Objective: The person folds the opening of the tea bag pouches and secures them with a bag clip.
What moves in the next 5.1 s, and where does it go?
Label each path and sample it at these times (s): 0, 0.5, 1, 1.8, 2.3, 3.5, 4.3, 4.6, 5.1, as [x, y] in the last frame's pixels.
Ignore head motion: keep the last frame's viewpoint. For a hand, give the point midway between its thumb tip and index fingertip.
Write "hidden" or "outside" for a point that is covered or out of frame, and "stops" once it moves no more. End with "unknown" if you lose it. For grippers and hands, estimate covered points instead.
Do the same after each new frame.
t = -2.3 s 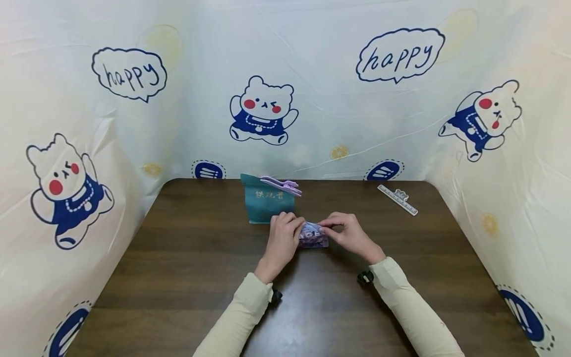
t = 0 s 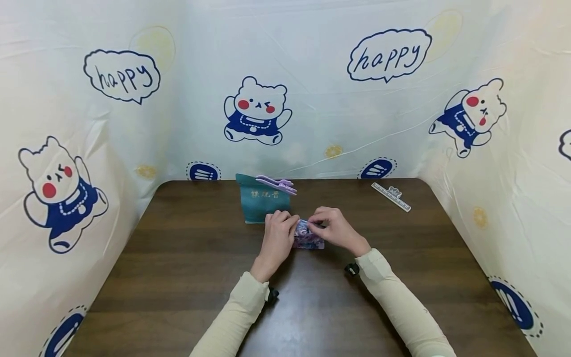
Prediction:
right hand: [299, 227] [299, 226] [301, 226] [308, 227] [312, 227] [323, 216] [380, 183] [384, 184] [382, 190]

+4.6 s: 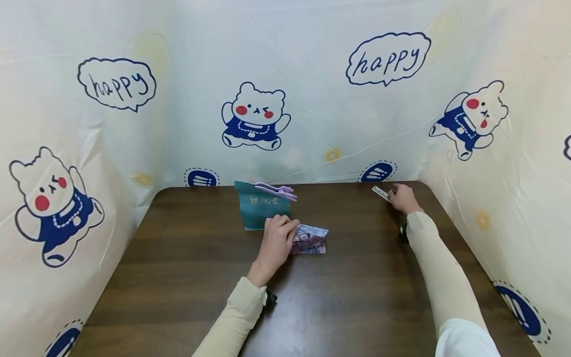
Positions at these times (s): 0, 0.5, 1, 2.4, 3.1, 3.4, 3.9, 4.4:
white bag clip: [389, 197] [387, 198] [379, 197] [336, 217] [331, 224] stops
right hand: [385, 188] [383, 194] [374, 192] [331, 219] [325, 221] stops

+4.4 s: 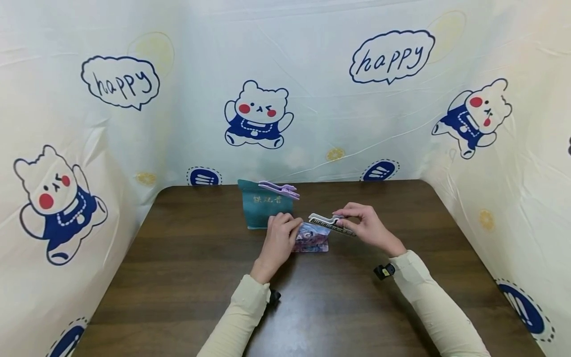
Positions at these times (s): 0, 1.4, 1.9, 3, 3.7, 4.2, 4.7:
white bag clip: [332, 223] [322, 226] [322, 225] [314, 224] [308, 223] stops
right hand: [328, 220] [318, 223] [319, 221] [312, 221] [305, 220] stops

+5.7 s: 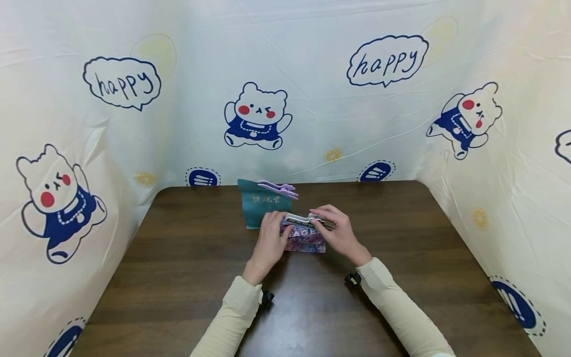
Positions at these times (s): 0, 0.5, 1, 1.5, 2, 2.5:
purple patterned tea pouch: [305, 237] [308, 238] [311, 237] [326, 235] [334, 219] [333, 213]
white bag clip: [308, 221] [305, 221] [307, 222] [321, 219] [332, 202] [330, 198]
left hand: [284, 221] [290, 223] [294, 224] [308, 222] [317, 204] [317, 200]
right hand: [304, 217] [296, 223] [300, 226] [316, 222] [326, 205] [324, 200]

